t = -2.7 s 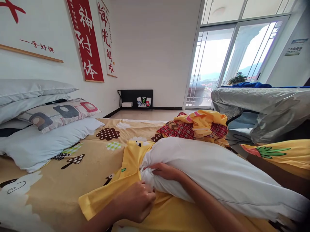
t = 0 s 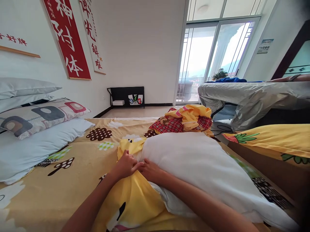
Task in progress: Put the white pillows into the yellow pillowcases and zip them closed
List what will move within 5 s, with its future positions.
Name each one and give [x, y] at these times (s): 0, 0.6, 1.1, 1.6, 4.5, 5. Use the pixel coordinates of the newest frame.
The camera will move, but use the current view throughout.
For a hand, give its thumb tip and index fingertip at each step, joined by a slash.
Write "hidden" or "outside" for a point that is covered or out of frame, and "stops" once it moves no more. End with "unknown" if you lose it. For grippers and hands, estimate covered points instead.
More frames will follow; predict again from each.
white pillow: [203, 171] [198, 169] [194, 167] [194, 166] [199, 169] [202, 172]
yellow cartoon pillowcase: [128, 190] [129, 191] [121, 182] [126, 181] [127, 188] [128, 189]
left hand: [142, 164]/[135, 171] [139, 166]/[134, 175] [165, 206]/[162, 203] [167, 187]/[166, 183] [143, 143]/[143, 141] [151, 137]/[150, 136]
right hand: [139, 174]/[139, 174] [180, 185]/[162, 177] [157, 169]/[147, 168] [172, 190]/[170, 195] [162, 163]/[156, 157] [151, 172]/[145, 169]

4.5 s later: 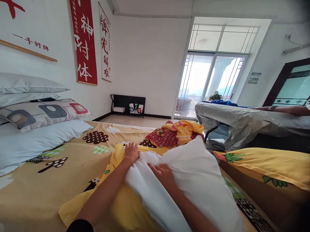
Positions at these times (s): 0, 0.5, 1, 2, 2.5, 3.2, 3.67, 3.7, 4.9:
white pillow: [186, 180] [189, 183] [193, 188] [193, 195] [198, 171] [193, 150] [188, 146] [188, 146] [190, 144]
yellow cartoon pillowcase: [116, 193] [117, 193] [119, 183] [130, 171] [140, 146] [153, 143] [154, 143] [154, 143] [155, 138]
left hand: [138, 150]/[138, 147] [146, 144]/[146, 143] [159, 162]/[157, 165] [115, 147]/[110, 142] [128, 127]/[127, 125] [146, 140]/[145, 141] [144, 142]/[141, 147] [143, 142]/[140, 146] [149, 159]/[153, 143]
right hand: [153, 171]/[148, 164] [142, 179]/[137, 175] [151, 169]/[146, 167] [158, 157]/[159, 153] [164, 124]/[169, 128] [153, 137]/[152, 125] [158, 141]/[154, 137] [158, 141]/[155, 139] [149, 146]/[150, 139]

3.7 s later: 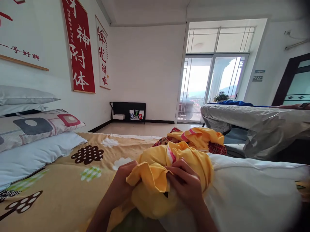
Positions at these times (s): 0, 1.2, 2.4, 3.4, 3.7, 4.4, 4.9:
white pillow: [230, 190] [237, 191] [240, 194] [235, 194] [236, 196] [236, 197] [232, 195]
yellow cartoon pillowcase: [162, 177] [164, 170] [162, 180] [160, 176] [161, 177] stops
left hand: [144, 175]/[139, 183] [157, 223]/[162, 181] [134, 175]/[134, 181] [130, 163]/[133, 165] [132, 163]/[130, 165] [145, 186]/[136, 193] [146, 191]/[139, 191]
right hand: [168, 171]/[163, 168] [154, 185]/[155, 171] [150, 185]/[148, 187] [145, 202]/[145, 204] [144, 197]/[140, 192] [152, 186]/[144, 181] [151, 183]/[151, 186]

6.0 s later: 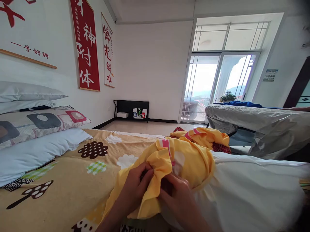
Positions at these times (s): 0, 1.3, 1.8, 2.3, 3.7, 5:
white pillow: [232, 190] [239, 195] outside hidden outside outside
yellow cartoon pillowcase: [162, 169] [155, 174] [152, 184] [110, 196] [125, 229] [132, 205]
left hand: [155, 170]/[151, 180] [131, 168]/[126, 170] [112, 160]/[111, 163] [78, 114]/[78, 119] [95, 229]/[95, 219] outside
right hand: [156, 186]/[154, 184] [169, 176]/[167, 159] [217, 171]/[223, 178] [252, 138]/[269, 152] [159, 228]/outside outside

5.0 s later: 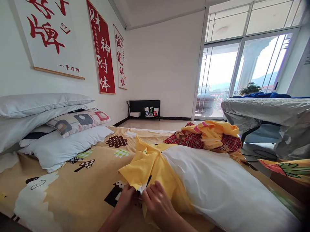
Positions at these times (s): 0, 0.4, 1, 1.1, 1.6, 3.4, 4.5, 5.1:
left hand: [141, 186]/[139, 187] [137, 178]/[137, 180] [141, 179]/[144, 179] [141, 182]/[145, 179] [147, 189]/[148, 181] unknown
right hand: [144, 192]/[145, 198] [149, 196]/[148, 204] [147, 197]/[147, 202] [148, 197]/[148, 200] [151, 188]/[152, 191] [151, 197]/[157, 200] [151, 190]/[150, 193] [152, 178]/[150, 185]

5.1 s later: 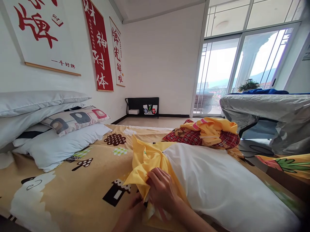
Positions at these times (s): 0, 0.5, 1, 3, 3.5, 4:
white pillow: [218, 184] [218, 184] [218, 184] [215, 177] [189, 177] [188, 192]
yellow cartoon pillowcase: [151, 166] [151, 169] [151, 175] [157, 168] [141, 183] [126, 196]
right hand: [150, 176]/[149, 183] [141, 190]/[143, 192] [139, 207]/[144, 205] [189, 182]/[186, 182] [201, 161]/[194, 154] [190, 182]/[189, 173]

